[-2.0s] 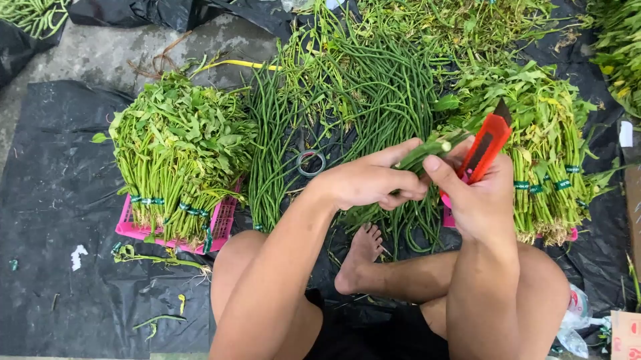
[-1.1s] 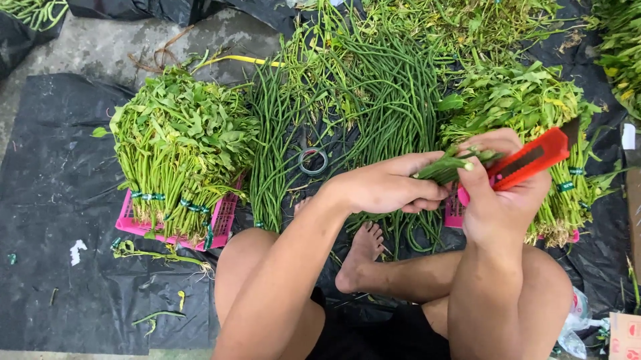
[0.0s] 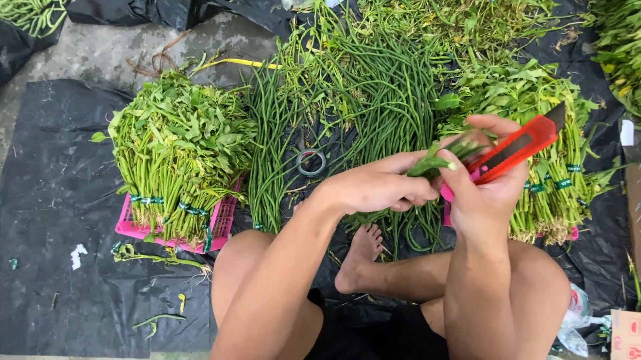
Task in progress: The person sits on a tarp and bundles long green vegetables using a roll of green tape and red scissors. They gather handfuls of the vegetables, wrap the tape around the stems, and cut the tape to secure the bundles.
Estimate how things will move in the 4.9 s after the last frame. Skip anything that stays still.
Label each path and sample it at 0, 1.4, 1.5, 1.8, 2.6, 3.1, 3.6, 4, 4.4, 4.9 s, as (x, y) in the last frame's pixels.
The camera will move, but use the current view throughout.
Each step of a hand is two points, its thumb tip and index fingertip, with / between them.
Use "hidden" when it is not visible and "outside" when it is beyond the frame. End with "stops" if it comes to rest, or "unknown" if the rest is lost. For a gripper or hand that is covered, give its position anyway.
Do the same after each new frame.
bunch of long green beans: (429, 165) (423, 166) (423, 163) (408, 150) (313, 113) (308, 107) (333, 109) (342, 100) (363, 125) (386, 158)
red utility knife: (514, 150) (516, 149) (521, 145) (501, 132) (334, 195) (344, 192) (358, 189) (373, 185) (404, 180) (457, 193)
roll of green tape: (311, 162) (311, 162) (311, 162) (311, 162) hidden hidden hidden hidden (351, 178) (392, 193)
left hand: (427, 194)/(449, 183) (438, 187)/(434, 177) (437, 182)/(419, 192) (410, 165)/(387, 178) (320, 121)/(298, 128) (308, 118)/(283, 119) (325, 122)/(314, 124) (340, 119)/(325, 113) (352, 147)/(348, 124) (379, 199)/(388, 179)
right hand: (445, 159)/(477, 120) (447, 150)/(457, 142) (452, 150)/(462, 141) (443, 138)/(449, 124) (326, 197)/(319, 203) (326, 186)/(327, 190) (337, 179)/(335, 183) (351, 174)/(352, 178) (382, 169)/(363, 174) (436, 193)/(410, 201)

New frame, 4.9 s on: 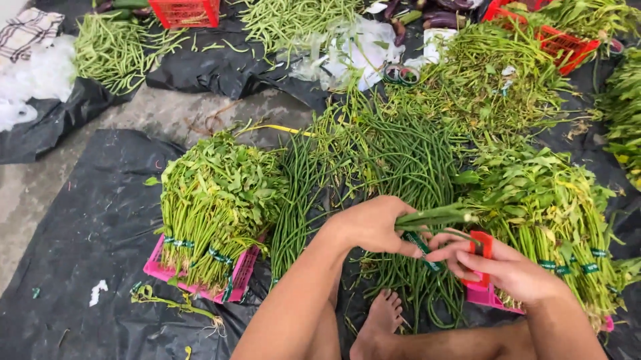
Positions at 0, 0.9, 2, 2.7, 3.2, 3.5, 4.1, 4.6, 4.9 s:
bunch of long green beans: (416, 220) (365, 160) (378, 168) (377, 185) (376, 194) (373, 199) (372, 202) (370, 178) (386, 194)
red utility knife: (479, 258) (451, 204) (437, 236) (441, 234) (450, 230) (449, 230) (425, 243) (425, 229) (435, 224)
roll of green tape: (423, 250) (417, 191) (402, 215) (394, 222) (398, 223) (391, 227) (389, 235) (398, 218) (403, 217)
left hand: (410, 255)/(417, 239) (397, 167)/(394, 161) (398, 195)/(392, 193) (380, 204)/(370, 206) (378, 218)/(361, 217) (370, 223)/(355, 225) (365, 222)/(353, 223) (383, 197)/(375, 198) (396, 230)/(394, 210)
right hand: (460, 256)/(435, 262) (421, 208)/(420, 196) (401, 260)/(408, 201) (405, 245)/(413, 198) (430, 218)/(423, 196) (416, 223)/(416, 213) (404, 252)/(402, 240) (408, 242)/(409, 232) (412, 236)/(412, 226)

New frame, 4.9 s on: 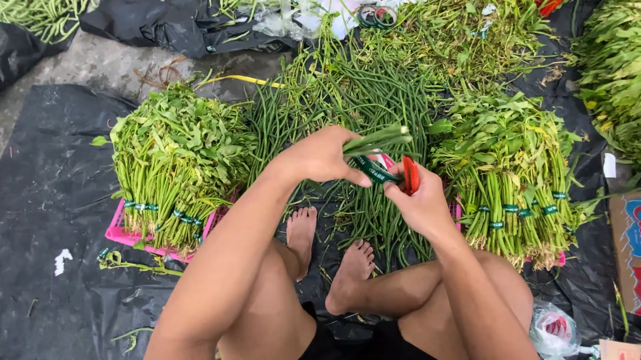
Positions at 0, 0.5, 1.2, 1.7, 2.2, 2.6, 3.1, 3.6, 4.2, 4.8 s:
bunch of long green beans: (361, 145) (360, 140) (357, 138) (356, 139) (354, 138) (346, 128) stops
red utility knife: (411, 175) (406, 176) (406, 178) (401, 179) (405, 177) (424, 167) (400, 165) (405, 157) (401, 165) (412, 152)
roll of green tape: (377, 168) (372, 167) (372, 166) (371, 168) (367, 167) (365, 156) (373, 138) stops
left hand: (370, 182)/(369, 162) (362, 172)/(364, 160) (361, 174)/(361, 161) (361, 175)/(361, 164) (362, 178)/(361, 160) (360, 159)/(354, 152) (367, 157)/(357, 149) (376, 162)/(358, 156) (373, 160)/(354, 154) (369, 165)/(354, 158)
right hand: (387, 188)/(388, 178) (384, 191)/(384, 178) (383, 190)/(384, 176) (384, 191)/(381, 181) (386, 189)/(384, 177) (418, 172)/(414, 156) (403, 171)/(401, 167) (408, 163)/(405, 160) (404, 170)/(400, 170) (419, 159)/(412, 157)

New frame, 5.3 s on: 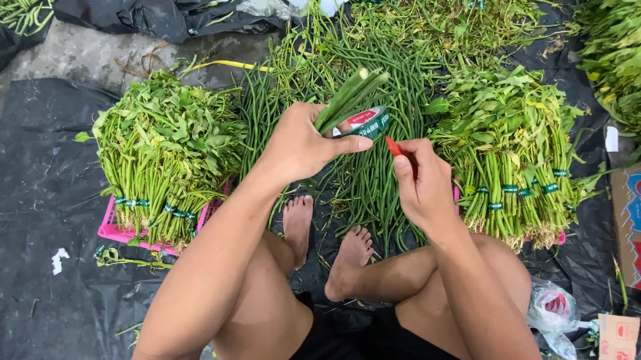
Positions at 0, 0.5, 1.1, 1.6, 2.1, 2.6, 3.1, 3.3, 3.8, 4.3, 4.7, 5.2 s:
bunch of long green beans: (333, 110) (332, 111) (332, 113) (330, 115) (333, 124) (333, 126) (338, 130) (336, 128) (345, 133) (333, 126) (326, 128) (324, 126)
red utility knife: (396, 150) (398, 152) (399, 151) (427, 128) (416, 157) (414, 156) (406, 155) (409, 153) (394, 157) (410, 154) (395, 176) (389, 178)
roll of green tape: (364, 125) (361, 125) (361, 126) (363, 128) (359, 139) (356, 141) (356, 144) (354, 141) (356, 143) (354, 150) (347, 178) (344, 180)
left hand: (363, 146)/(347, 141) (363, 146)/(346, 138) (363, 147)/(347, 143) (361, 151)/(345, 145) (360, 164)/(346, 156) (357, 165)/(342, 158) (356, 169)/(343, 160) (355, 167)/(340, 158) (363, 166)/(345, 153) (360, 148)/(346, 151) (350, 155)/(342, 158) (349, 151)/(342, 158)
right hand: (399, 156)/(395, 149) (397, 156)/(395, 148) (397, 154)/(398, 146) (430, 138)/(429, 130) (380, 147)/(386, 133) (384, 144)/(382, 138) (385, 145)/(382, 148) (386, 142)/(382, 144) (384, 147)/(381, 142) (370, 162)/(382, 131) (365, 176)/(376, 162) (361, 172)/(373, 164)

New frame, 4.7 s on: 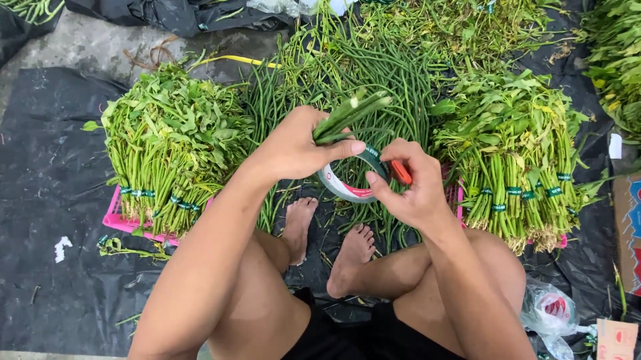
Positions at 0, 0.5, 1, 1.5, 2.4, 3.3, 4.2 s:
right hand: (370, 171)/(381, 158) (366, 167)/(378, 160) (370, 159)/(379, 161) (367, 161)/(378, 168) (365, 164)/(381, 163) (366, 161)/(383, 163) (368, 158)/(387, 162)

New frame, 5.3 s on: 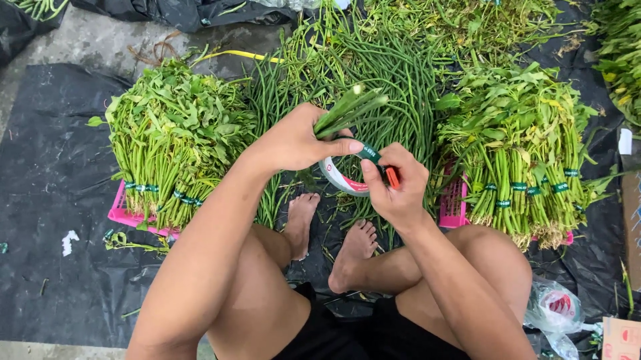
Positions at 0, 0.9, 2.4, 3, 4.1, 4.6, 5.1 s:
bunch of long green beans: (335, 119) (334, 119) (344, 119) (353, 128) (355, 128) (356, 126) (353, 123)
red utility knife: (392, 177) (395, 185) (394, 192) (413, 175) (405, 172) (433, 175) (413, 167)
left hand: (355, 148)/(347, 148) (356, 150)/(348, 148) (361, 144)/(362, 135) (357, 157)/(351, 151) (356, 156)/(355, 147) (356, 147)/(359, 137) (356, 149)/(351, 142)
right hand: (366, 157)/(381, 166) (366, 158)/(385, 180) (365, 178)/(374, 158) (376, 165)/(375, 163) (382, 157)/(379, 161) (405, 150)/(398, 144) (380, 153)/(379, 153)

